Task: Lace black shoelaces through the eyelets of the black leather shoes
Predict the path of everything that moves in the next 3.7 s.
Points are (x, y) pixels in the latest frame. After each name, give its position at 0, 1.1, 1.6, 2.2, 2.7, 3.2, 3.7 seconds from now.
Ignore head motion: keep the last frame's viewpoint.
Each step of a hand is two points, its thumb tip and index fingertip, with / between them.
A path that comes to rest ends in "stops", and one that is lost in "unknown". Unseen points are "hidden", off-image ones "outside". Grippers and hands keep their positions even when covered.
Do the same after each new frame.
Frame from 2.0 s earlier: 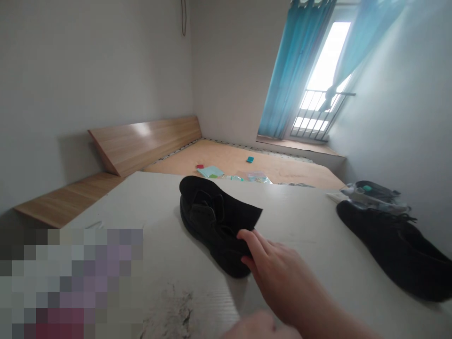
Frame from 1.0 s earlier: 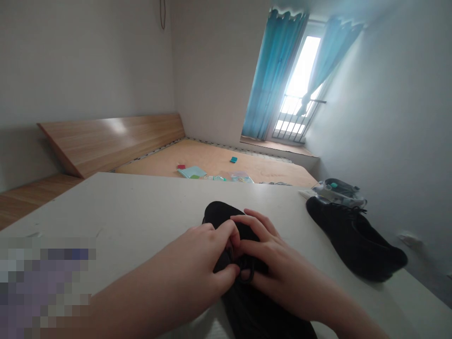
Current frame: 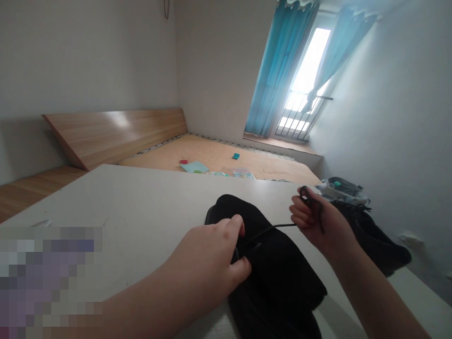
black leather shoe: (256, 292) (255, 295) (257, 295) (222, 227) (265, 302) (261, 288) (258, 290)
black insole: (279, 254) (263, 248) (263, 237) (288, 248) (276, 240) (276, 230) (282, 268)
black shoelace: (300, 209) (262, 225) (291, 236) hidden hidden (284, 256) hidden
left hand: (241, 255)/(242, 243) (239, 256)/(242, 254) (243, 254)/(242, 260) (274, 270)/(278, 262) (261, 256)/(250, 252) (246, 244)/(248, 245) (238, 233)/(248, 236)
right hand: (302, 190)/(301, 206) (256, 232)/(252, 242) (280, 215)/(288, 222) (274, 223)/(276, 234) (265, 220)/(274, 223) (265, 228)/(276, 236) (274, 245)/(276, 243)

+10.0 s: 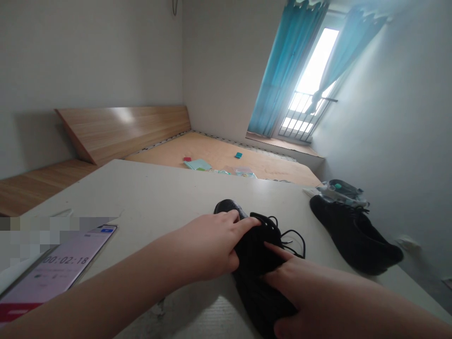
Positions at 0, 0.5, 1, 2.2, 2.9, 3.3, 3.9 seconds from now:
black leather shoe: (254, 268) (253, 270) (254, 268) (253, 259) (246, 255) (245, 255) (249, 278)
left hand: (234, 252)/(258, 224) (235, 252)/(258, 224) (240, 250)/(261, 237) (267, 289)/(256, 272) (257, 289)/(271, 263) (271, 295)/(264, 278) (239, 270)/(247, 264)
right hand: (285, 331)/(275, 315) (280, 322)/(272, 308) (276, 309)/(258, 278) (266, 247)/(256, 232) (261, 235)/(256, 232) (263, 252)/(251, 232) (262, 291)/(254, 236)

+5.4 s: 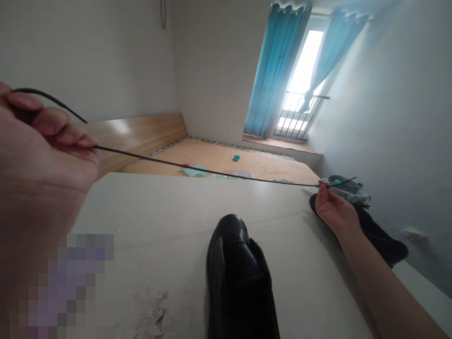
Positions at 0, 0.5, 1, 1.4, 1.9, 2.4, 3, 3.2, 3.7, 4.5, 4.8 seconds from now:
black leather shoe: (240, 278) (240, 278) (240, 278) (242, 287) (242, 289) (244, 292) (235, 278) stops
black shoelace: (194, 169) (188, 207) (199, 225) (178, 241) (178, 240) (173, 245) (245, 217) (244, 220) (215, 219) (219, 223) (218, 223)
right hand: (330, 185)/(324, 184) (310, 188)/(304, 188) (263, 211)/(260, 220) (257, 246)/(263, 252) (255, 251)/(261, 256) (252, 252)/(260, 256) (251, 218)/(249, 237) (250, 204)/(253, 226) (221, 237)/(229, 249) (229, 248)/(223, 249) (231, 247)/(226, 250)

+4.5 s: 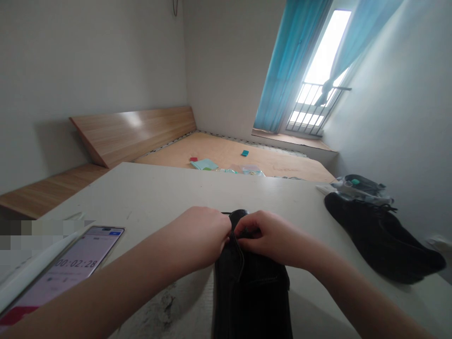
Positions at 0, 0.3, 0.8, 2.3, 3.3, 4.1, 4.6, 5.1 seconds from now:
black shoelace: (230, 217) (229, 217) (245, 207) (262, 226) (257, 198) (267, 220) (364, 272) (364, 316)
left hand: (224, 236)/(220, 249) (224, 235)/(219, 248) (248, 200)/(239, 213) (247, 177)/(249, 189) (228, 205)/(244, 178) (234, 200)/(247, 185) (254, 270)/(260, 240) (273, 292)/(255, 235)
right hand: (240, 244)/(233, 244) (243, 243)/(237, 246) (246, 207)/(249, 214) (258, 194)/(262, 223) (251, 193)/(255, 217) (285, 213)/(295, 234) unknown

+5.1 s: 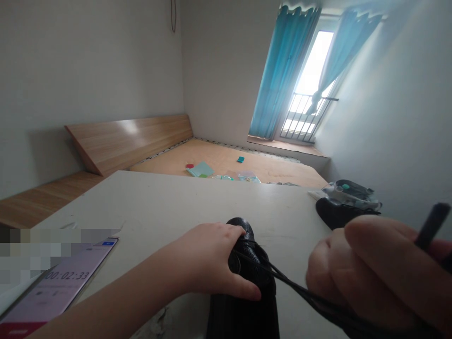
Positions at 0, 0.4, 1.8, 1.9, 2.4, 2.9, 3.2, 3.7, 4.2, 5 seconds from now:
black shoelace: (318, 301) (301, 212) (234, 243) (234, 243) (239, 245) (238, 245) (239, 245) (246, 247) (246, 248) (251, 244)
left hand: (261, 295)/(247, 241) (264, 258)/(253, 227) unknown

